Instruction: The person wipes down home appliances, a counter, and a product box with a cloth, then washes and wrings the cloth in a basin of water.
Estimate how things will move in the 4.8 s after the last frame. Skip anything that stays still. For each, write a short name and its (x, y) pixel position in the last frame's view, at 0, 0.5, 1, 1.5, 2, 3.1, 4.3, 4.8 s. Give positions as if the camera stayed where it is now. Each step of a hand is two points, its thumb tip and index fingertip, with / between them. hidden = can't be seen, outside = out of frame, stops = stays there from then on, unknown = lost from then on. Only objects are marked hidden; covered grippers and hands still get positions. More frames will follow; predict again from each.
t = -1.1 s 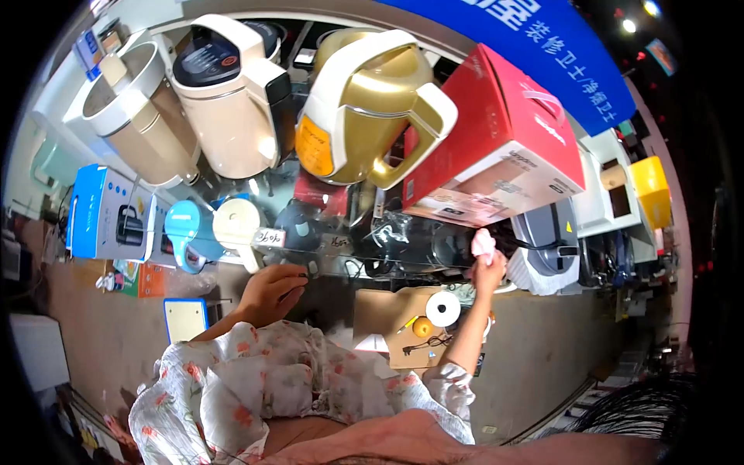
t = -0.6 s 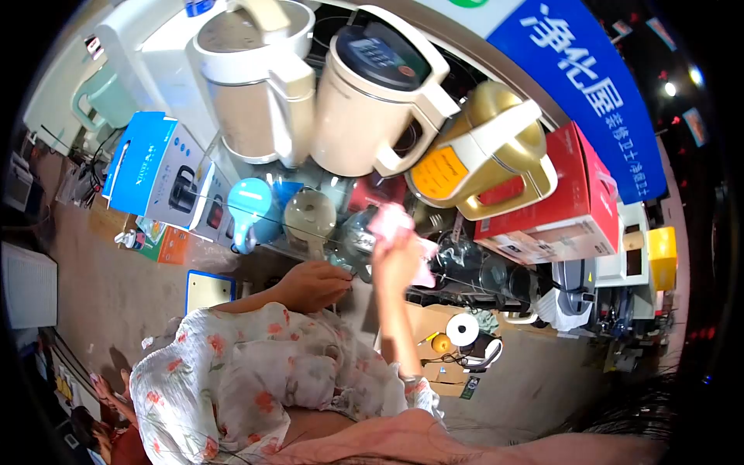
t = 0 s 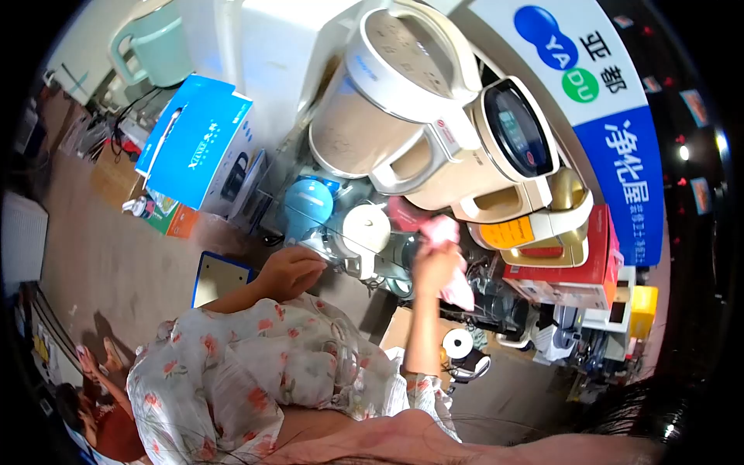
pink cloth: (445, 246) (330, 207) (382, 225) (415, 243) (375, 222) (430, 262) (388, 359) (348, 381)
left hand: (317, 273)/(321, 267) (348, 232)/(335, 194) (381, 255)/(382, 233) (408, 257)/(416, 237) (354, 235)/(362, 209) (416, 291)/(429, 278) (386, 359)/(392, 350) (337, 356)/(334, 349)
right hand: (427, 241)/(441, 243) (385, 218)/(385, 201) (421, 299)/(417, 291) (413, 338)/(412, 330) (417, 354)/(418, 347) (405, 339)/(404, 332) (388, 363)/(389, 358) (348, 403)/(356, 402)

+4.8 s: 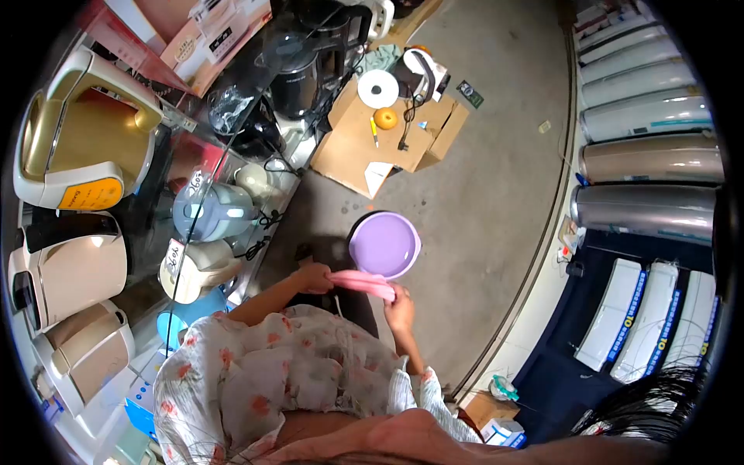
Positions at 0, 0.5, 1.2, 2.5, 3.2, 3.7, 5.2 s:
pink cloth: (363, 284) (405, 275) (380, 247) (379, 251) (378, 250) (373, 252) (404, 255)
left hand: (329, 290)/(326, 286) (388, 282)/(392, 270) (361, 280)/(361, 277) (324, 245)/(322, 240) (367, 277)/(369, 270) (376, 277)/(374, 272) (401, 249)/(405, 252)
right hand: (388, 295)/(389, 284) (425, 286)/(426, 279) (377, 254)/(381, 243) (382, 257)/(384, 258) (390, 248)/(397, 247) (381, 252)/(386, 253) (401, 243)/(398, 241)

